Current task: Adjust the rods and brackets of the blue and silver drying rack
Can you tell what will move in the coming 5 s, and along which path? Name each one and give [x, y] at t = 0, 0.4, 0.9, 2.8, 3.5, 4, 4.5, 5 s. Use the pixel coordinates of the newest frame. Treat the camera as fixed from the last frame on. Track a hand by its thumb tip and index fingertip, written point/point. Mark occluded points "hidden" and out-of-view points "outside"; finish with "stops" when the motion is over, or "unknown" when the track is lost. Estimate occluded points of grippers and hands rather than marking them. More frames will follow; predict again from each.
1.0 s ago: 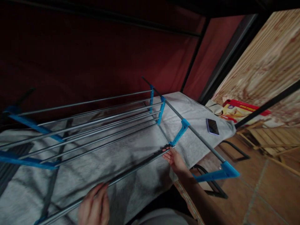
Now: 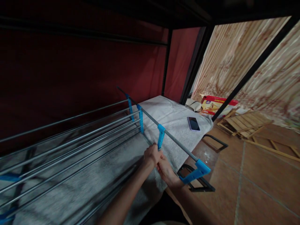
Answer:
blue and silver drying rack: [96, 153] [95, 153] [95, 153] [89, 161] [89, 166] [86, 176] [86, 174] [81, 179]
silver metal rod: [120, 182] [120, 182] [119, 181] [92, 192] [97, 204] [104, 202] [105, 199] [106, 196]
left hand: [160, 151]/[157, 149] [160, 151]/[159, 149] [157, 151]/[159, 150] [156, 154]/[159, 152] [157, 157]/[158, 148] outside outside outside
right hand: [154, 154]/[152, 155] [163, 153]/[162, 150] [160, 150]/[156, 145] [158, 155]/[155, 150] [156, 158]/[155, 149] [142, 183]/[141, 175] unknown

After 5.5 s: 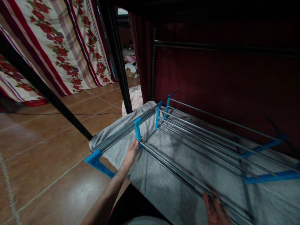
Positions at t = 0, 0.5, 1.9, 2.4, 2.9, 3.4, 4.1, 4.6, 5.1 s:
blue and silver drying rack: [188, 149] [190, 149] [191, 151] [192, 150] [196, 152] [196, 150] [195, 149] [197, 147] [194, 147]
silver metal rod: [184, 173] [186, 174] hidden [188, 177] [190, 178] [192, 177] [185, 175] [186, 173] [186, 171]
left hand: [138, 141]/[142, 140] [142, 145]/[145, 142] [143, 146]/[145, 142] [143, 146]/[146, 143] [141, 146]/[142, 140] [145, 150]/[146, 147] [150, 161]/[149, 153] [182, 178]/[185, 176] [182, 176]/[184, 174]

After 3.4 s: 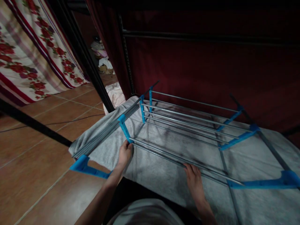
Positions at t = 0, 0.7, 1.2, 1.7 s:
silver metal rod: [177, 157] [171, 158] [173, 155] [172, 155]
left hand: [132, 145]/[132, 142] [137, 153]/[136, 146] [169, 161]/[172, 158] [169, 159]/[171, 157]
right hand: [186, 172]/[182, 166] [194, 181]/[190, 172] [232, 195]/[236, 185] [228, 186]/[231, 182]

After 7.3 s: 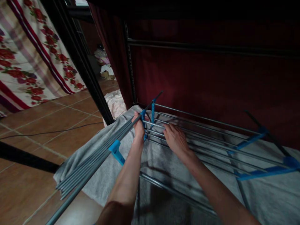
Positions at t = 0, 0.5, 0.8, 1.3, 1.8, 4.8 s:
blue and silver drying rack: [183, 153] [182, 152] [182, 151] [181, 151] [181, 151] [198, 156]
right hand: [165, 131]/[163, 127] [166, 128]/[165, 126] [167, 129]/[165, 126] [167, 128]/[165, 126] [164, 129]/[164, 126] [188, 131]/[182, 127]

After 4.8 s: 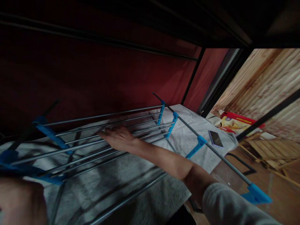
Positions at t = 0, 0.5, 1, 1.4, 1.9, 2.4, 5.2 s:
blue and silver drying rack: [129, 153] [132, 153] [134, 151] [135, 149] [132, 151] [125, 160] [121, 158]
right hand: [109, 137]/[101, 137] [137, 121]/[133, 120] [175, 110]/[173, 115] [173, 112]/[170, 115] [171, 113]/[168, 116] [170, 117]/[170, 111] [165, 121]/[162, 115]

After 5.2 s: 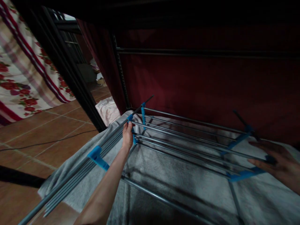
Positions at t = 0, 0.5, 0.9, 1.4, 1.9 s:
right hand: [251, 155]/[247, 143] [262, 150]/[257, 145] [264, 150]/[255, 146] [264, 149]/[255, 147] [261, 148]/[252, 146]

